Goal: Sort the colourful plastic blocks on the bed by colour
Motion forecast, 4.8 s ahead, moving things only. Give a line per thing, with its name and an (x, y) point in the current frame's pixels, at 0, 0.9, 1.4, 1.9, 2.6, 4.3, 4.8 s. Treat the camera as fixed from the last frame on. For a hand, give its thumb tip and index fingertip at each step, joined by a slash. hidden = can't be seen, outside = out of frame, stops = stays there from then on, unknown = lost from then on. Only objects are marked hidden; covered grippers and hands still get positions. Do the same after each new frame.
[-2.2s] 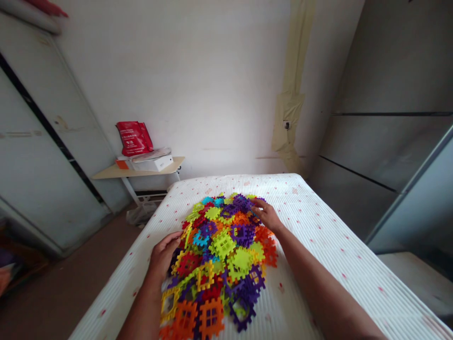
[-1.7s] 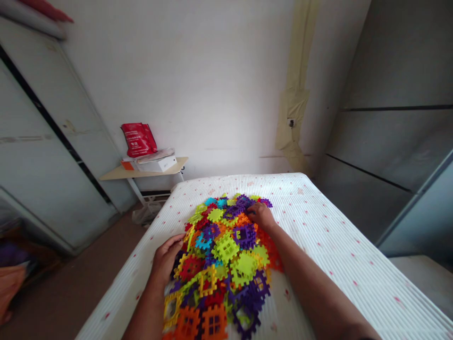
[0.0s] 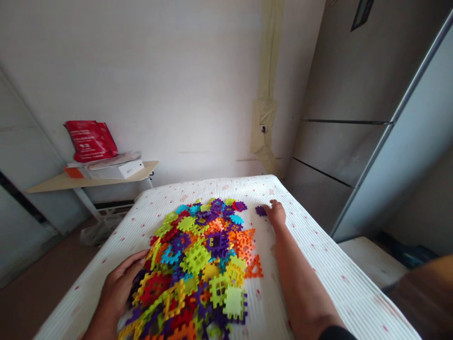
purple square block: (261, 211) (267, 195) stops
purple square block: hidden hidden hidden hidden (242, 209) (255, 210) (269, 194)
right hand: (265, 205)/(268, 203) (267, 199)/(269, 196) (267, 197)/(270, 194) (270, 197)/(274, 192) (237, 209)/(234, 207) (254, 212)/(260, 206) (269, 196)/(273, 192)

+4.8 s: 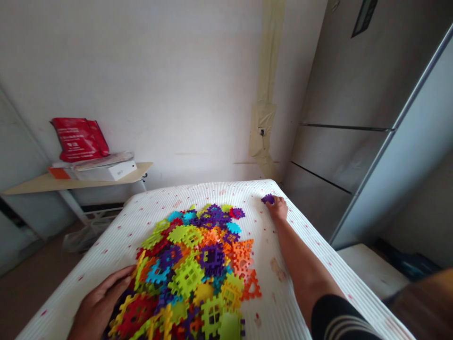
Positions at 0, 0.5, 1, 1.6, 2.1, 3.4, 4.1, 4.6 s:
right hand: (268, 202)/(272, 197) (265, 203)/(269, 198) (262, 203)/(270, 200) (269, 211)/(272, 208) (251, 224)/(250, 219) (270, 217)/(275, 215) (265, 214)/(272, 212) (256, 218)/(257, 214)

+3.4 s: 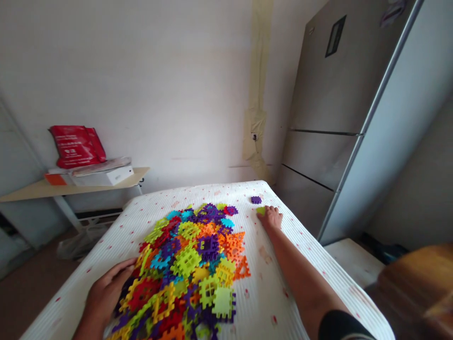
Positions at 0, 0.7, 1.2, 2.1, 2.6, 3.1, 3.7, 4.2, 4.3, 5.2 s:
purple square block: hidden hidden hidden (211, 237) (221, 236) (257, 226) (257, 224) (256, 200) stops
right hand: (260, 213)/(265, 211) (256, 211)/(263, 209) (247, 214)/(248, 211) (212, 237)/(213, 245) (222, 219)/(223, 243) (252, 213)/(258, 224) (258, 230)/(259, 222) (258, 197)/(263, 195) (256, 198)/(260, 196) (240, 218)/(236, 214)

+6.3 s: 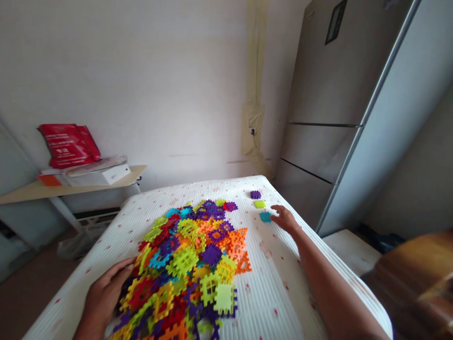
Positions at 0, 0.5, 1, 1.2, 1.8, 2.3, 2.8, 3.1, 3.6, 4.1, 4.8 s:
turquoise square block: (185, 212) (185, 212) (185, 212) (185, 212) (185, 212) (182, 215) (229, 218) (262, 234) (262, 225) (266, 213) (264, 213)
right hand: (270, 218)/(268, 210) (265, 218)/(267, 213) (265, 218)/(267, 213) (264, 218)/(267, 212) (197, 210)/(189, 209) (187, 213)/(180, 214) (230, 211)/(229, 213) (263, 226)/(261, 227) (262, 229)/(265, 220) (264, 218)/(269, 210) (262, 216)/(268, 210)

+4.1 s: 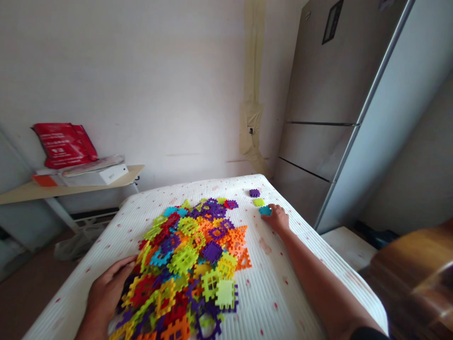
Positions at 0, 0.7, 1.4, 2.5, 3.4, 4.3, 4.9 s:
turquoise square block: hidden hidden hidden (186, 208) (257, 230) (267, 210) (267, 211)
right hand: (264, 215)/(268, 207) (262, 214)/(267, 208) (236, 206)/(237, 198) (189, 208)/(187, 205) (259, 234)/(258, 225) (266, 212)/(270, 209) (257, 216)/(257, 215)

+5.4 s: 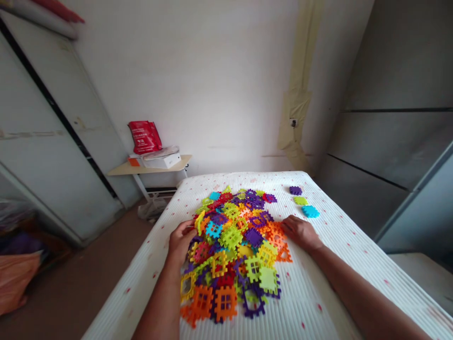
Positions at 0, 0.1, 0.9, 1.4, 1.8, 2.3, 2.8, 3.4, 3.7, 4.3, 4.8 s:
yellow window-frame block: (188, 285) (188, 285) (188, 285) (188, 285) (188, 285) (188, 285) (188, 285) (188, 285) (188, 285) (188, 285) (189, 297)
left hand: (199, 229)/(196, 222) (200, 228)/(198, 220) (221, 232)/(225, 217) (194, 228)/(197, 223) (196, 232)/(197, 224) (203, 234)/(204, 223) (204, 232)/(203, 225) (191, 230)/(192, 228) (194, 231)/(194, 229) (185, 246)/(185, 242) (191, 275)/(193, 262)

